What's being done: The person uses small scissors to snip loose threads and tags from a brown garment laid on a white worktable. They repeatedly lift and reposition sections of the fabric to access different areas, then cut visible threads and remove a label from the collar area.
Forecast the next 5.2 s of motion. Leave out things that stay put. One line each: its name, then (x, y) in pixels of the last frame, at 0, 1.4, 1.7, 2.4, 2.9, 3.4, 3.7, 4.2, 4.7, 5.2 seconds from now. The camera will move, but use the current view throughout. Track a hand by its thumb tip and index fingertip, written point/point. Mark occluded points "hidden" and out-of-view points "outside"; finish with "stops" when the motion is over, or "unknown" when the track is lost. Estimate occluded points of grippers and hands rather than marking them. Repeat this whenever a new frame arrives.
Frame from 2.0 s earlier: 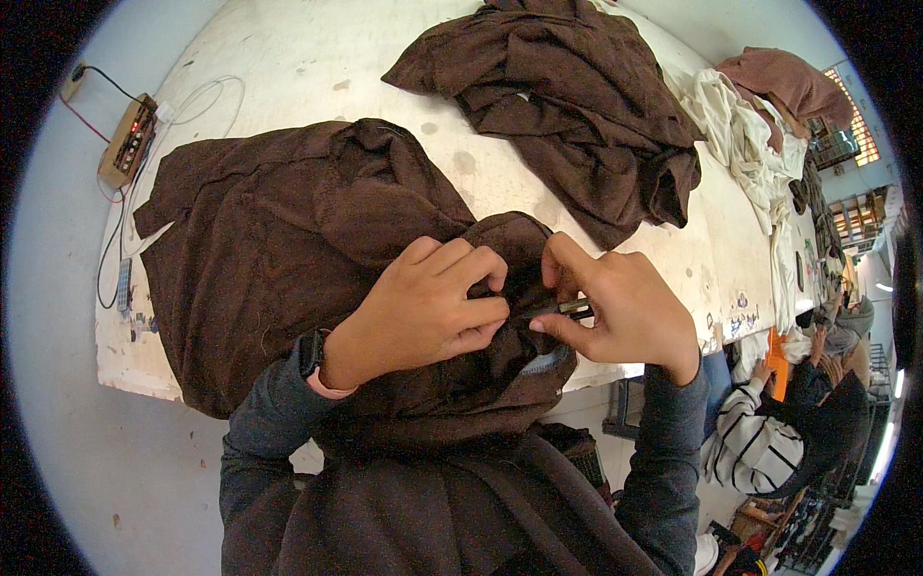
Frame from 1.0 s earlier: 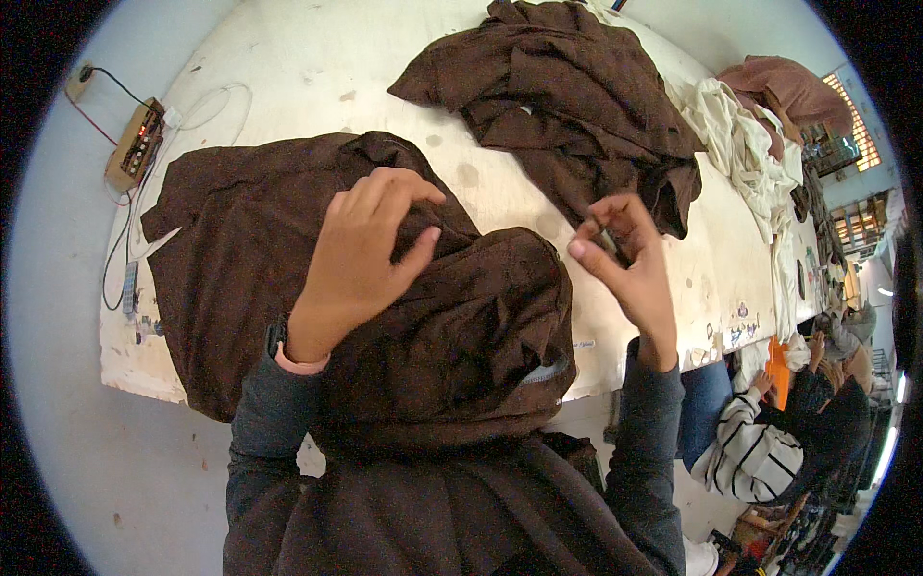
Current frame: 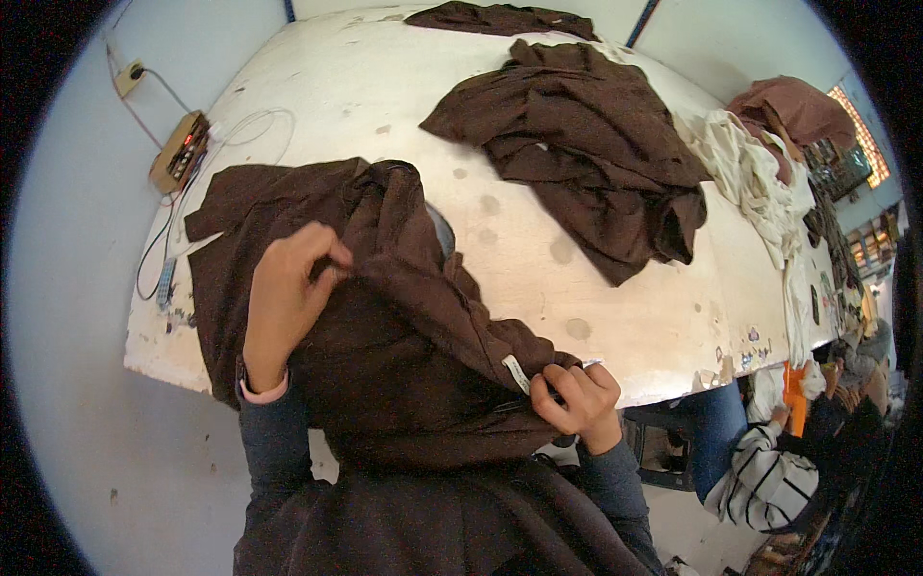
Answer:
brown shirt: (378, 317) (343, 284) (353, 295) (542, 349) hidden hidden hidden hidden hidden hidden
brown shirt: (584, 151) (584, 151) (584, 151) (584, 151) (584, 151) (569, 134) (427, 78) (364, 142) (388, 112) (400, 134)
small black thread snips: (522, 403) (543, 401) (544, 399) hidden hidden (622, 179) (581, 173) (496, 168) (619, 132) (468, 265)
left hand: (335, 268)/(336, 256) (359, 308)/(351, 301) (325, 286)/(322, 287) (309, 290)/(297, 266) (418, 262)/(421, 228) (432, 260)/(431, 225) (415, 246)/(393, 199) (379, 216)/(392, 216) (310, 206)/(300, 175) (399, 260)/(394, 229)
right hand: (542, 380)/(534, 386) (536, 407)/(540, 364) (535, 406)/(541, 359) (762, 457)/(784, 435) (706, 494)/(719, 468) (601, 175)/(619, 169) (367, 107)/(366, 82) (467, 170)/(478, 168) (585, 115)/(590, 115) (432, 266)/(462, 248)

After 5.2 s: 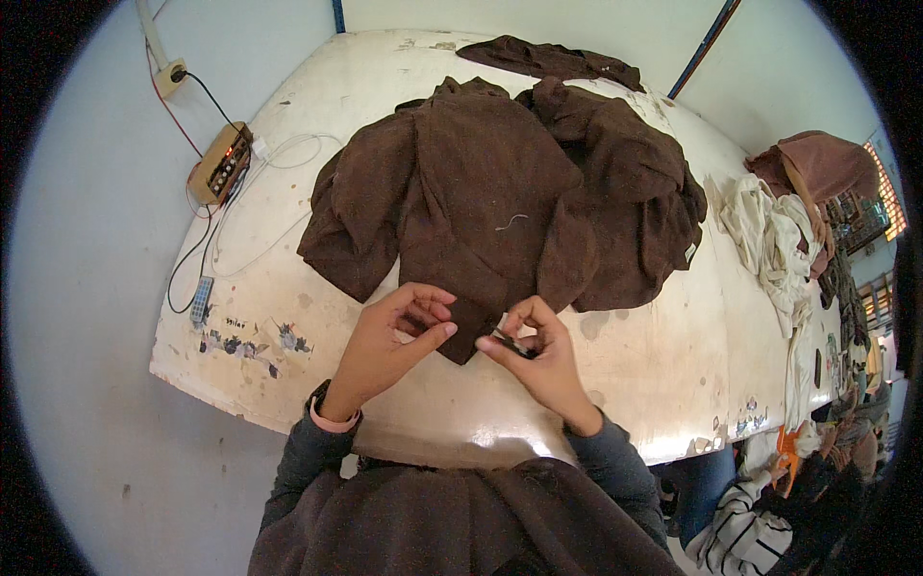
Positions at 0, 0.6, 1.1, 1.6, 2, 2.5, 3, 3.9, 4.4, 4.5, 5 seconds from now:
brown shirt: (461, 209) (463, 204) (457, 200) (459, 202) (456, 202) (454, 200) (454, 199) (452, 202) (440, 203) (442, 204) (448, 205)
small black thread snips: (511, 343) (503, 314) (525, 311) (530, 297) (537, 291) (525, 317) (528, 319) (526, 319) (546, 362) (539, 369) (528, 368)
left hand: (450, 332)/(447, 301) (468, 319)/(456, 285) (458, 317)/(464, 299) (468, 319)/(479, 321) (469, 320)/(478, 320) (464, 317)/(475, 319) (466, 323)/(475, 320) (469, 328)/(480, 325) (455, 366)/(465, 360) (452, 368)/(464, 357) (462, 368)/(472, 363)
right hand: (479, 340)/(507, 326) (471, 309)/(483, 285) (486, 304)/(478, 289) (496, 293)/(498, 283) (508, 287)/(516, 280) (497, 321)/(518, 306) (492, 315)/(513, 310) (483, 327)/(480, 300) (512, 375)/(529, 339) (513, 382)/(532, 354) (511, 371)/(531, 358)

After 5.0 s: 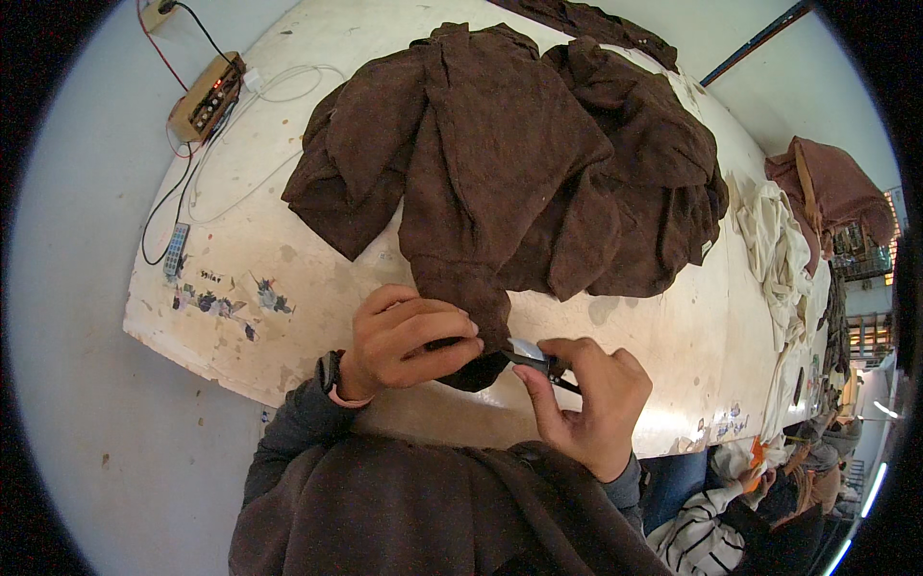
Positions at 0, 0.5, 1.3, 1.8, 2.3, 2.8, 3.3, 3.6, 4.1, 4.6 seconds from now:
brown shirt: (476, 166) (477, 167) (436, 171) (410, 181) (456, 182) (461, 188) (515, 162) (669, 137) (643, 85) (714, 190)
small black thread snips: (539, 363) (552, 340) (625, 268) (583, 266) (633, 289) (660, 271) (783, 208) hidden hidden hidden
left hand: (463, 351)/(476, 349) (460, 353)/(454, 360) (184, 223)/(170, 206) (260, 240)/(242, 214) (443, 278)/(444, 262) (328, 279)/(321, 245) (476, 336)/(464, 241) (566, 313)/(552, 181) (519, 93)/(472, 6) (518, 93)/(578, 65)
right hand: (519, 364)/(545, 353) (514, 346)/(533, 325) (588, 266)/(595, 251) (558, 272)/(559, 260) (588, 273)/(597, 263) (634, 260)/(640, 251) (673, 262)/(662, 224) unknown

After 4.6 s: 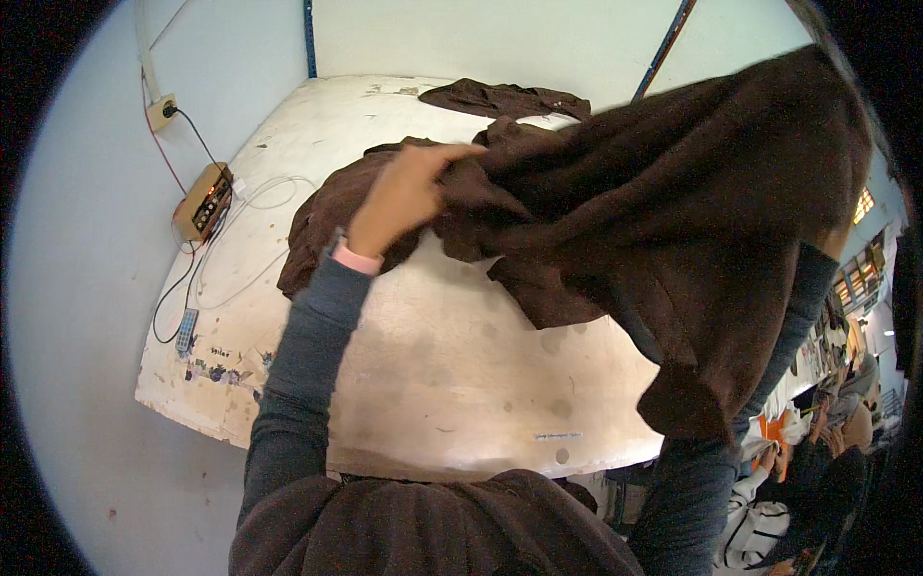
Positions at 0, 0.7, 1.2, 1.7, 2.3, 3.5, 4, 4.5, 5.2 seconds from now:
brown shirt: (591, 202) (454, 262) (445, 289) (455, 275) (454, 277) (463, 276) (458, 276) (463, 270) (456, 271)
small black thread snips: hidden hidden (542, 327) (459, 405) (544, 331) (502, 387) (495, 390) (504, 366) (514, 363)
left hand: (433, 179)/(471, 145) (286, 357)/(282, 324) (323, 365)/(333, 343) (415, 392)/(408, 357) (405, 400)/(382, 396) (438, 392)/(443, 362) (437, 394)/(445, 362) (438, 389)/(441, 377) (430, 376)/(441, 366)
right hand: (808, 73)/(784, 59) (683, 250)/(688, 246) (518, 329)/(515, 326) (424, 409)/(445, 387) (515, 336)/(519, 336) (486, 398)/(496, 371) (476, 400)/(485, 377) (470, 367)/(489, 337) (483, 360)/(487, 349)

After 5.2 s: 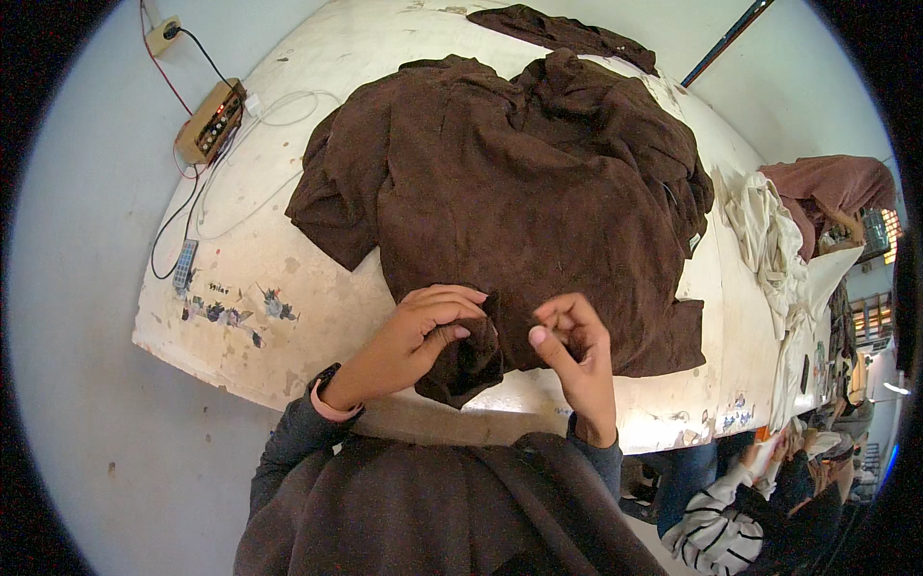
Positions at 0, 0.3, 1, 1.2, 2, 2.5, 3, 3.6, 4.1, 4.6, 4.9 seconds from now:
brown shirt: (512, 216) (512, 217) (480, 222) (470, 221) (485, 197) (480, 194) (482, 202) (479, 204) (485, 204) stops
small black thread snips: (564, 337) (548, 350) (615, 350) (538, 365) (615, 257) (501, 312) (557, 344) (521, 324) (594, 308) (547, 343) (597, 295)
left hand: (464, 335)/(479, 325) (467, 337)/(481, 325) (222, 212)/(207, 196) (309, 260)/(305, 229) (314, 179)/(309, 160) (449, 261)/(469, 254) (456, 286)/(458, 305) (450, 311)/(456, 296) (471, 291)/(478, 270) (500, 315)/(487, 295) (496, 310)/(483, 291)
right hand: (529, 328)/(535, 315) (507, 340)/(508, 334) (571, 340)/(589, 337) (537, 366)/(548, 346) (599, 257)/(611, 243) (518, 290)/(522, 295) (526, 321)/(532, 295) (532, 308)/(538, 290) (549, 308)/(543, 302) (540, 326)/(532, 302) (570, 298)/(588, 281)

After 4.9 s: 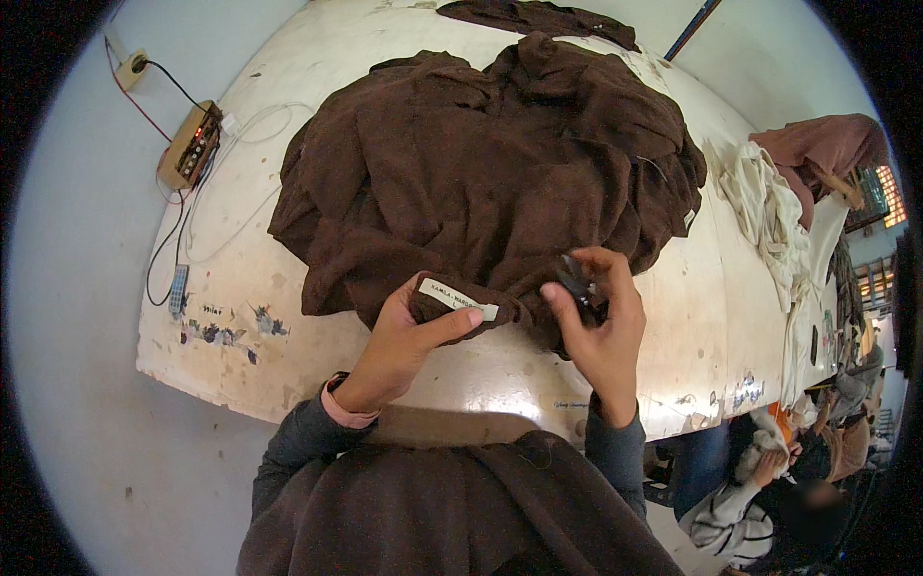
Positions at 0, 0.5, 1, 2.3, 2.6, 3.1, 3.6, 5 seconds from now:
brown shirt: (461, 202) (459, 203) (458, 203) (442, 210) (444, 209) (394, 260) (466, 227) (437, 229)
small black thread snips: (580, 285) (533, 326) (570, 285) (500, 333) (515, 335) (652, 328) (672, 188) (516, 325)
left hand: (475, 311)/(463, 291) (476, 315)/(465, 295) (490, 338)/(468, 315) (488, 347)/(469, 327) (487, 342)/(467, 324) (178, 345)/(164, 358) (340, 183)/(320, 148) (471, 340)/(446, 299)
right hand: (552, 291)/(570, 272) (517, 326)/(534, 312) (520, 285)/(547, 259) (480, 340)/(506, 327) (481, 339)/(507, 322) (635, 330)/(640, 297) (672, 192)/(681, 164) (504, 333)/(520, 319)

